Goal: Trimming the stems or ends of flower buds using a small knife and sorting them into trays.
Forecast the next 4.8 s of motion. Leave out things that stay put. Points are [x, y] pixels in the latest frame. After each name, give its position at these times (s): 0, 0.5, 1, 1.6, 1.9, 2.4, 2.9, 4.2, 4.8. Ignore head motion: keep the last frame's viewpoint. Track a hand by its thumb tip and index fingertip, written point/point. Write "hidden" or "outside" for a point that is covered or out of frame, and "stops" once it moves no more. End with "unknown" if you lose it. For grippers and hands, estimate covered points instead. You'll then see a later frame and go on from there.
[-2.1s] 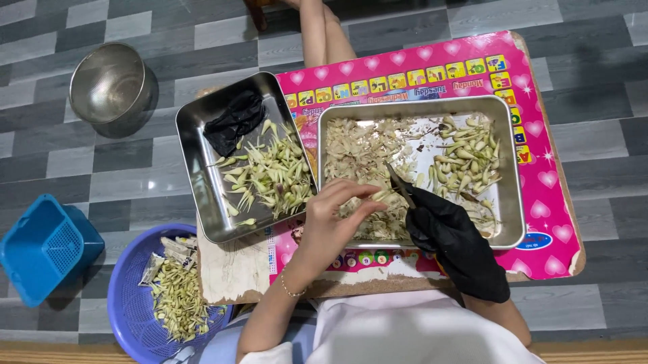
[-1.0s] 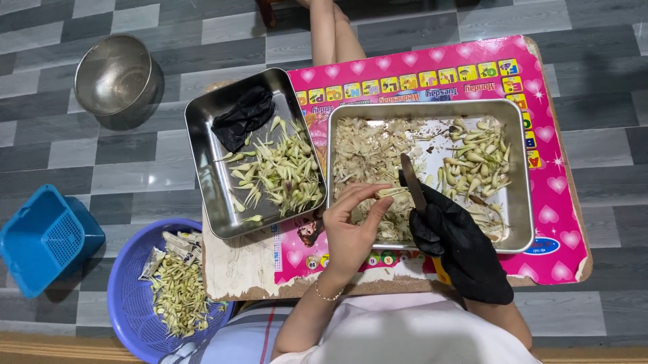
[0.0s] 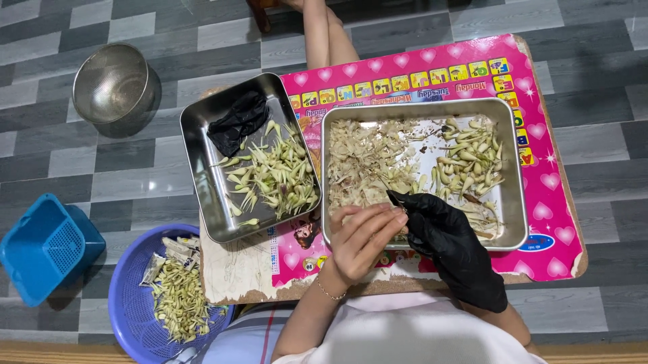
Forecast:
small knife with yellow handle: [402, 207] [410, 200] [393, 210] [392, 212] [391, 211] [387, 210] [386, 207] [406, 203] [390, 214]
pale green flower bud: [397, 210] [381, 187] hidden hidden hidden hidden hidden [382, 201] [377, 199]
left hand: [398, 230]/[409, 221] [374, 195]/[379, 178] [383, 202]/[388, 198] [381, 203]/[386, 201] [381, 202]/[385, 200] [382, 205]/[384, 207] [381, 209]/[384, 214] [380, 206]/[388, 208] [378, 204]/[386, 215]
right hand: [415, 216]/[401, 201] [411, 211]/[399, 184] [404, 230]/[394, 195] [410, 230]/[399, 203] [409, 228]/[399, 201] [401, 228]/[397, 204] [392, 223]/[394, 202] [417, 212]/[398, 199] [395, 225]/[388, 193]

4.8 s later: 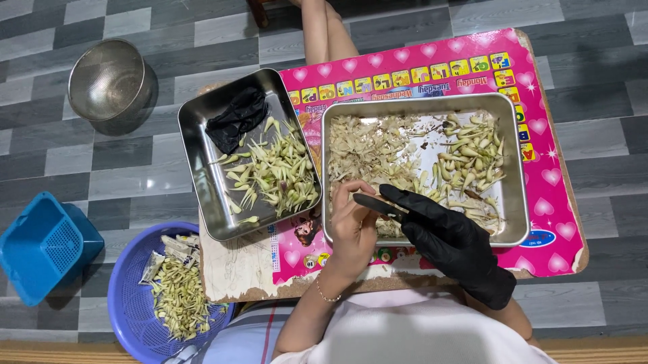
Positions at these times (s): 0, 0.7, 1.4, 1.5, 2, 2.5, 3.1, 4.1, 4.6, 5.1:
pale green flower bud: [379, 196] [377, 196] [375, 196] [375, 196] [383, 201] [391, 206] hidden [378, 191] hidden hidden
left hand: [380, 200]/[388, 211] [391, 210]/[392, 215] [389, 205]/[392, 220] [389, 204]/[393, 221] [388, 203]/[391, 224] [395, 211]/[397, 218] [390, 208]/[391, 233] [389, 204]/[390, 199] [382, 200]/[384, 197] [383, 199]/[386, 200]
right hand: [398, 222]/[390, 189] [404, 215]/[405, 200] [408, 225]/[391, 194] [407, 226]/[392, 196] [410, 224]/[404, 199] [422, 214]/[408, 199] [408, 222]/[391, 192] [416, 221]/[409, 189] [406, 230]/[394, 205] [404, 223]/[393, 195]

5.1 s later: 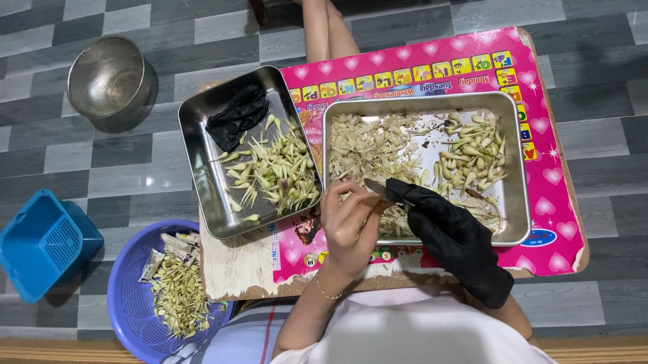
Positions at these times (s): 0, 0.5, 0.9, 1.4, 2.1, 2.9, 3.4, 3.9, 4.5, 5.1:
small knife with yellow handle: [395, 197] [389, 201] [387, 200] [388, 197] [396, 208] [429, 184] [506, 174] [537, 173] [547, 174] [420, 203]
left hand: [384, 198]/[387, 199] [380, 198]/[384, 199] [377, 201]/[385, 200] [377, 210]/[383, 203] [381, 201]/[385, 207] [385, 199]/[393, 191] [289, 166]/[292, 159] [339, 137]/[330, 104] [427, 126]/[428, 127] [397, 199]/[402, 188]
right hand: [405, 221]/[395, 194] [406, 222]/[395, 194] [405, 222]/[399, 200] [410, 214]/[405, 206] [408, 218]/[387, 189] [435, 201]/[430, 176] [519, 182]/[483, 151] [555, 178]/[517, 145] [563, 173]/[534, 175] [426, 224]/[415, 197]

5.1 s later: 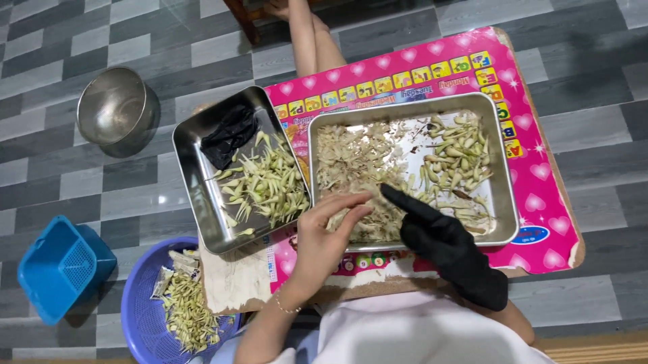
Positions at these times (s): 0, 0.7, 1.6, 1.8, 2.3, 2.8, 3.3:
small knife with yellow handle: [397, 210] [377, 212] [371, 211] [371, 210] [378, 208] stops
pale green flower bud: [371, 201] [356, 208] [360, 214] [360, 214] [368, 212] stops
left hand: [370, 208]/[373, 198] [357, 211]/[358, 204] [367, 213]/[367, 209] [367, 214]/[367, 210] [369, 214]/[372, 209] [368, 213]/[372, 212] [372, 215]/[373, 218]
right hand: [403, 231]/[391, 205] [390, 232]/[379, 199] [382, 232]/[378, 207] [380, 229]/[379, 207] [404, 228]/[394, 215] [386, 224]/[376, 198] [400, 227]/[392, 210]

